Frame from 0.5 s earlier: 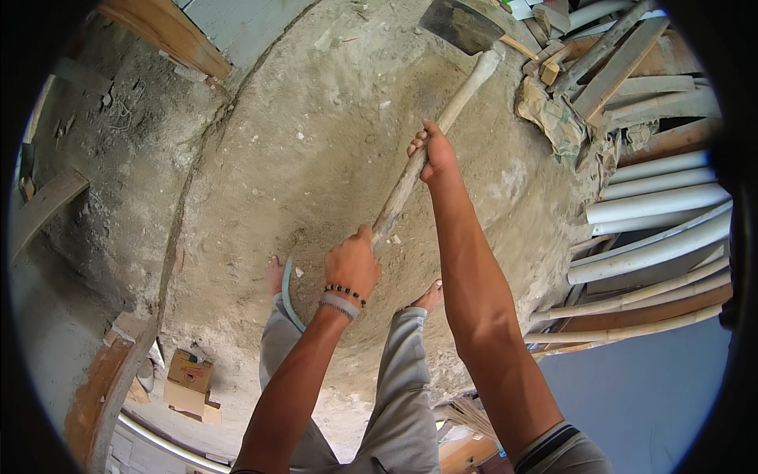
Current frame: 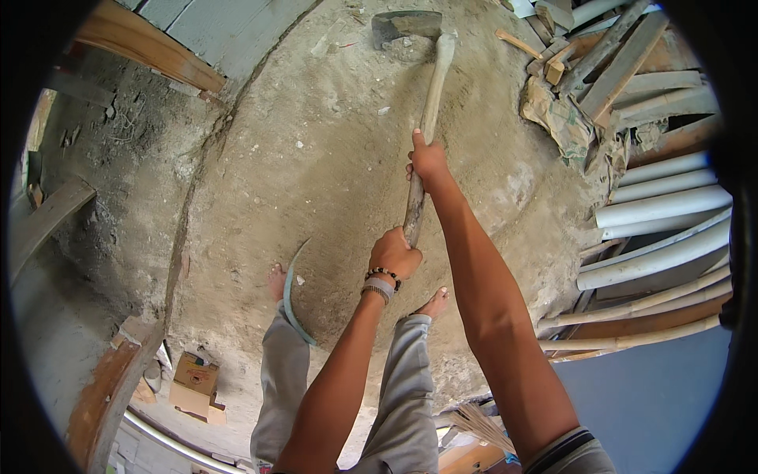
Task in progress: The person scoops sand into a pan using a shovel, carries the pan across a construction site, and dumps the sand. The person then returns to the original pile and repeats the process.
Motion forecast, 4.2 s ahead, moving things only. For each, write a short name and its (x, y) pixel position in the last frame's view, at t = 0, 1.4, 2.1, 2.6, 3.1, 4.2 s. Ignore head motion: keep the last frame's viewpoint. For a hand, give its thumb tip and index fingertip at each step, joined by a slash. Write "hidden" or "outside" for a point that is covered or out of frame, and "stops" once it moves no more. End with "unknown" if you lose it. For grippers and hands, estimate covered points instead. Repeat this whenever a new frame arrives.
hoe with wooden handle: (430, 118) (370, 388) (503, 228) (413, 305) (358, 394) (497, 302)
left hand: (414, 256)/(406, 250) outside (479, 333)/(476, 319) (366, 455)/(355, 440) outside (466, 400)/(462, 391)
right hand: (414, 131)/(416, 147) (333, 406)/(335, 416) (515, 208)/(508, 217) (409, 298)/(406, 308) (335, 394)/(339, 398) (508, 286)/(506, 293)

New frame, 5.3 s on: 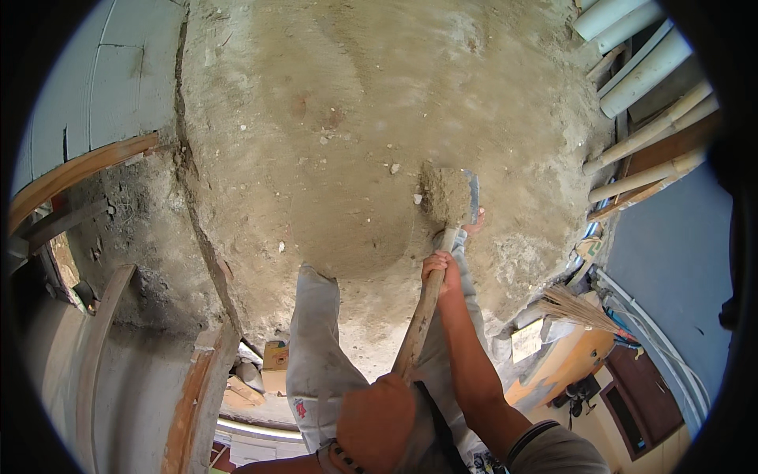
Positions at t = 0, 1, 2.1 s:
hoe with wooden handle: (435, 278) (460, 165) (476, 37)
left hand: (390, 404)/(388, 396) (360, 358)/(344, 333) (288, 208)/(298, 222)
right hand: (439, 251)/(445, 262) (440, 125)/(447, 136) (434, 210)/(426, 214)

